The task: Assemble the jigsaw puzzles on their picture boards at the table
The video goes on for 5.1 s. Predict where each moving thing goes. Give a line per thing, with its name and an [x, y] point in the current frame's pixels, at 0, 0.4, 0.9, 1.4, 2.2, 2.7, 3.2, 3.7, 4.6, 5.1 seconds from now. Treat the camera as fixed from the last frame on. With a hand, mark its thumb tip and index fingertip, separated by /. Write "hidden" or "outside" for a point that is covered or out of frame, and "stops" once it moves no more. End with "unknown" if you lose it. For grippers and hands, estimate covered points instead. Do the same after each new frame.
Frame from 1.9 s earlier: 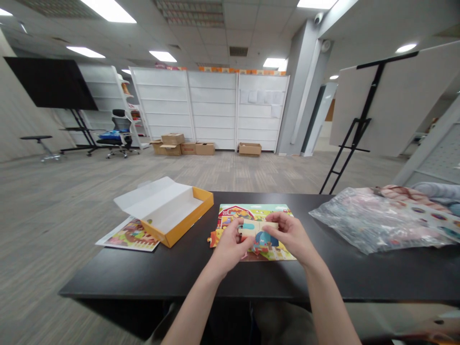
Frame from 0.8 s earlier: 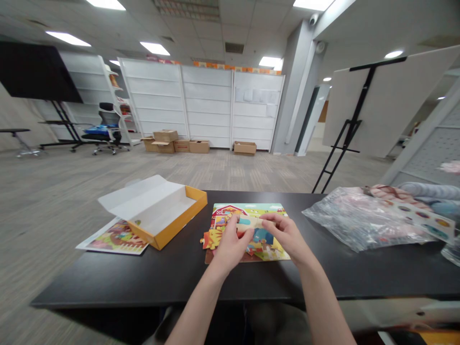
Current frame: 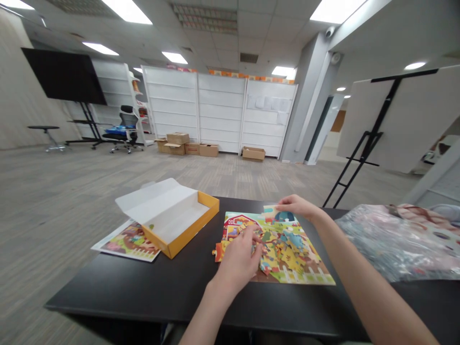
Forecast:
blue elephant puzzle piece: hidden hidden hidden hidden hidden hidden [295, 241] [295, 241] [296, 245] [301, 228]
left hand: [258, 244]/[262, 230] [254, 239]/[256, 229] [254, 241]/[258, 231] [259, 241]/[264, 233] [258, 241]/[263, 235] [258, 241]/[263, 234] [254, 247]/[260, 244] [253, 257]/[261, 248] [252, 254]/[259, 245] [293, 270]/[291, 262]
right hand: [274, 209]/[278, 212] [270, 216]/[273, 218] [277, 223]/[270, 215] [277, 228]/[269, 217] [272, 226]/[270, 218] [273, 224]/[270, 216] [305, 253]/[293, 235] [304, 256]/[291, 234] [307, 264]/[293, 243] [298, 221]/[297, 224]

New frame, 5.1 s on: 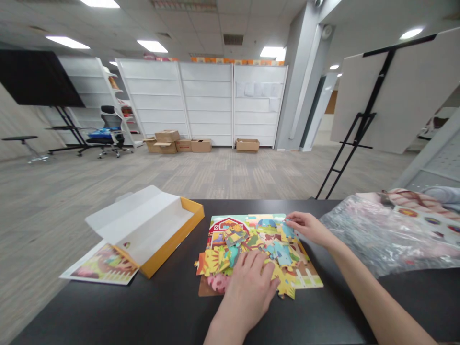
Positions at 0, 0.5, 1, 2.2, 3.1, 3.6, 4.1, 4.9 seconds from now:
blue elephant puzzle piece: [289, 228] [279, 220] [274, 231] [272, 231] stops
blue and yellow puzzle piece: [283, 255] [289, 253] [309, 274] [309, 273] [309, 273] [309, 273] [308, 273] [286, 228]
left hand: [278, 279]/[276, 269] [309, 287]/[289, 252] [319, 301]/[307, 274] [318, 296]/[306, 273] [318, 298]/[307, 273] [312, 291]/[303, 265] [307, 288]/[298, 275] [309, 291]/[299, 278]
right hand: [285, 222]/[285, 223] [279, 217]/[280, 214] [273, 228]/[273, 226] [270, 240]/[267, 227] [273, 239]/[268, 226] [285, 242]/[287, 239] [312, 275]/[304, 257] [285, 224]/[285, 224]

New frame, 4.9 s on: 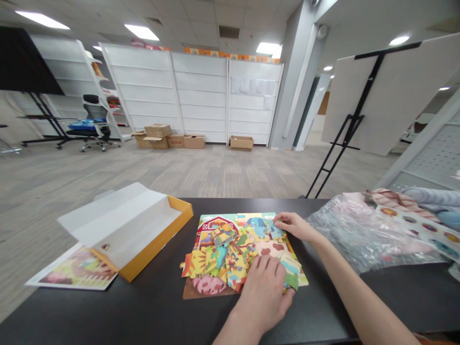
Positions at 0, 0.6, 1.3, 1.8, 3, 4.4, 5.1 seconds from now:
green tree puzzle piece: [290, 281] [290, 281] [290, 281] [290, 281] [290, 270] [276, 216] [271, 218]
left hand: [295, 291]/[286, 278] [294, 290]/[285, 277] [294, 290]/[285, 278] [289, 286]/[283, 274] [287, 275]/[279, 269] [296, 294]/[286, 284] [296, 293]/[286, 284]
right hand: [274, 224]/[274, 224] [270, 228]/[272, 223] [268, 232]/[268, 227] [271, 228]/[272, 226] [291, 262]/[289, 258] [278, 209]/[277, 208] [273, 215]/[274, 208]

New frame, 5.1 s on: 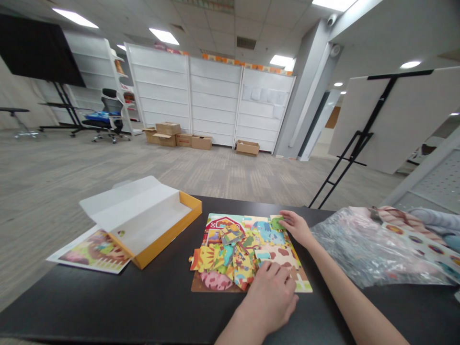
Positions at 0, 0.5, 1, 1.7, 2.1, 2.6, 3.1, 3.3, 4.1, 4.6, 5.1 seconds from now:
teal striped puzzle piece: [263, 256] [263, 256] [263, 256] [263, 256] [263, 256] [263, 256] [262, 254] [263, 255] [263, 253] [277, 227] [280, 220]
left hand: [301, 298]/[291, 289] [300, 297]/[291, 290] [300, 297]/[291, 290] [300, 297]/[292, 287] [299, 298]/[292, 288] [302, 300]/[293, 285] [264, 258]/[263, 255] [220, 240]/[221, 239] [263, 271]/[265, 251] [263, 267]/[267, 244] [260, 258]/[266, 243]
right hand: [279, 221]/[280, 214] [279, 222]/[279, 218] [284, 220]/[285, 217] [270, 241]/[266, 231] [265, 241]/[260, 231] [263, 241]/[259, 231] [263, 240]/[259, 231] [263, 241]/[259, 232] [263, 235]/[260, 230] [271, 226]/[269, 230] [279, 221]/[278, 217]

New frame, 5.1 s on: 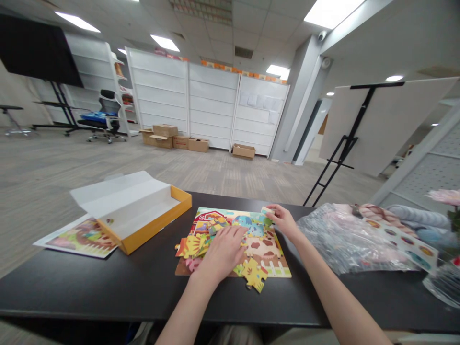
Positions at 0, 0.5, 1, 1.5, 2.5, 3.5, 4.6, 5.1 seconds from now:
green tree puzzle piece: hidden hidden hidden hidden [270, 216] [264, 223] [261, 224] [261, 220]
left hand: [244, 246]/[249, 232] [246, 250]/[249, 244] [245, 251]/[247, 247] [243, 250]/[246, 247] [242, 249]/[243, 247] [240, 250]/[242, 248] [241, 252]/[241, 251] [238, 252]/[240, 244]
right hand: [264, 214]/[265, 211] [260, 218]/[260, 209] [260, 219]/[256, 213] [264, 217]/[260, 213] [272, 217]/[271, 211] [262, 225]/[259, 222] [257, 239]/[255, 219] [259, 226]/[258, 214]

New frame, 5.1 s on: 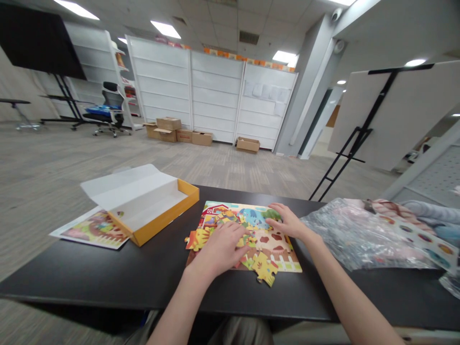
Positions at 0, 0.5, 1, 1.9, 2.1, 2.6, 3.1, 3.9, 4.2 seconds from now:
orange and yellow puzzle piece: [196, 240] hidden hidden [189, 226] [188, 225] [186, 227] [186, 227] hidden hidden
left hand: [249, 245]/[250, 238] [220, 221]/[221, 216] [227, 227]/[225, 223] [221, 231]/[220, 225] [219, 234]/[220, 226] [225, 230]/[228, 225] [240, 242]/[240, 234] [202, 226]/[205, 217] [203, 223]/[206, 215]
right hand: [268, 220]/[266, 208] [263, 216]/[260, 216] [255, 224]/[254, 225] [258, 221]/[256, 223] [257, 222]/[255, 225] [240, 265]/[234, 240] [246, 254]/[246, 242] [243, 235]/[249, 227] [246, 231]/[250, 223]

